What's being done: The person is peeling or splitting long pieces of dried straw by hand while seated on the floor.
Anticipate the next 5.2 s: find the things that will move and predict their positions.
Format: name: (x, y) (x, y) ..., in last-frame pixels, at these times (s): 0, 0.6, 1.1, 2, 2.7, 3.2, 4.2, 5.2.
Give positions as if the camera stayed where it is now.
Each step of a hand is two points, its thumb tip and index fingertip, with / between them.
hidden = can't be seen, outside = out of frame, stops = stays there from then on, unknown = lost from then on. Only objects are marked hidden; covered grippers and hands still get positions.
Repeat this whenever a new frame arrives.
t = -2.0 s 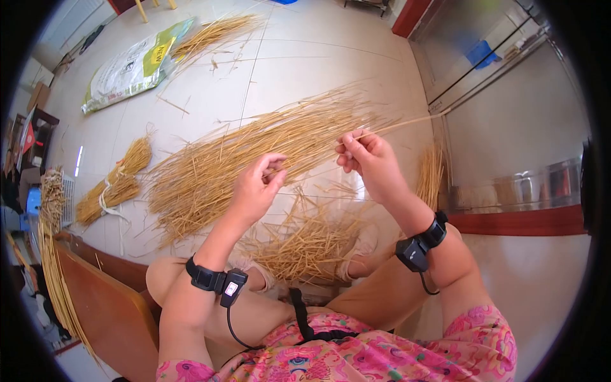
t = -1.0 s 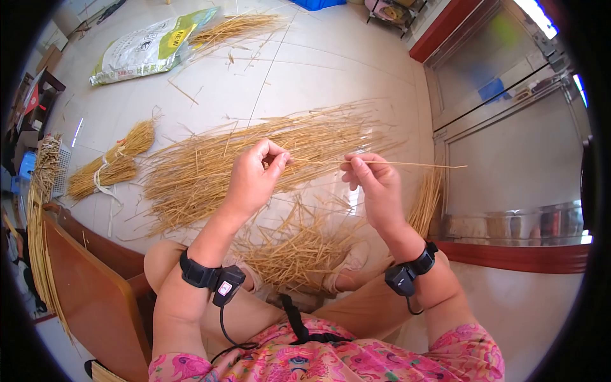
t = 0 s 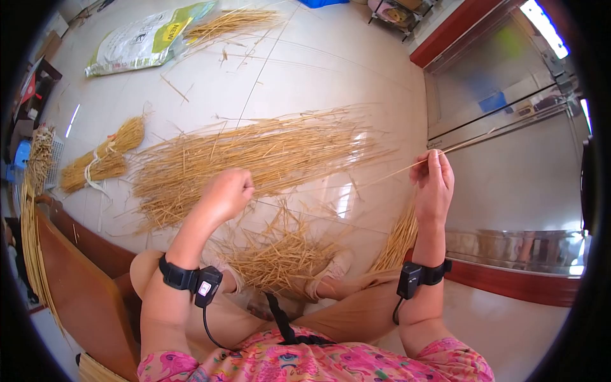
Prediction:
long dried straw stalk: (420, 162) (404, 167) (387, 163) (391, 141) (394, 149) (403, 156) (395, 142) (403, 146)
left hand: (251, 188)/(247, 191) (294, 205)/(293, 206) (295, 201)/(297, 200) (291, 202)/(296, 201) (293, 202)/(295, 200) (293, 201)/(293, 198) (289, 201)/(292, 194) (285, 203)/(288, 199)
right hand: (434, 151)/(422, 159) (411, 159)/(399, 159) (342, 180)/(336, 181) (341, 175)/(337, 179) (324, 187)/(318, 189) (308, 197)/(308, 198) (341, 175)/(337, 180) (309, 199)/(310, 199)

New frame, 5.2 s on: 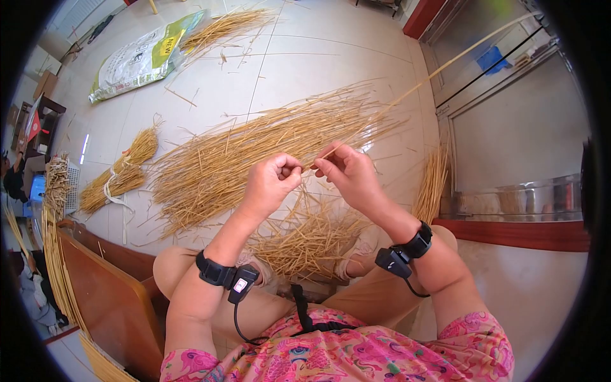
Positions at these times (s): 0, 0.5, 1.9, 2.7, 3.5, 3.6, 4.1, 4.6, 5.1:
long dried straw stalk: (401, 98) (406, 112) (378, 86) (398, 80) (421, 92) (469, 93) (473, 202) (441, 244) hidden
left hand: (297, 173)/(299, 169) (289, 162)/(291, 163) (306, 180)/(308, 182) (305, 179)/(308, 179) (280, 168)/(281, 169) (270, 170)/(270, 174) (286, 174)/(282, 164) (280, 180)/(274, 171) (256, 203)/(253, 200)
right hand: (318, 162)/(319, 162) (323, 157)/(323, 157) (323, 161)/(320, 162) (325, 165)/(320, 165) (404, 102)/(401, 97) (457, 97)/(454, 90) (457, 253)/(458, 251) (414, 305)/(417, 303) (445, 270)/(443, 271)

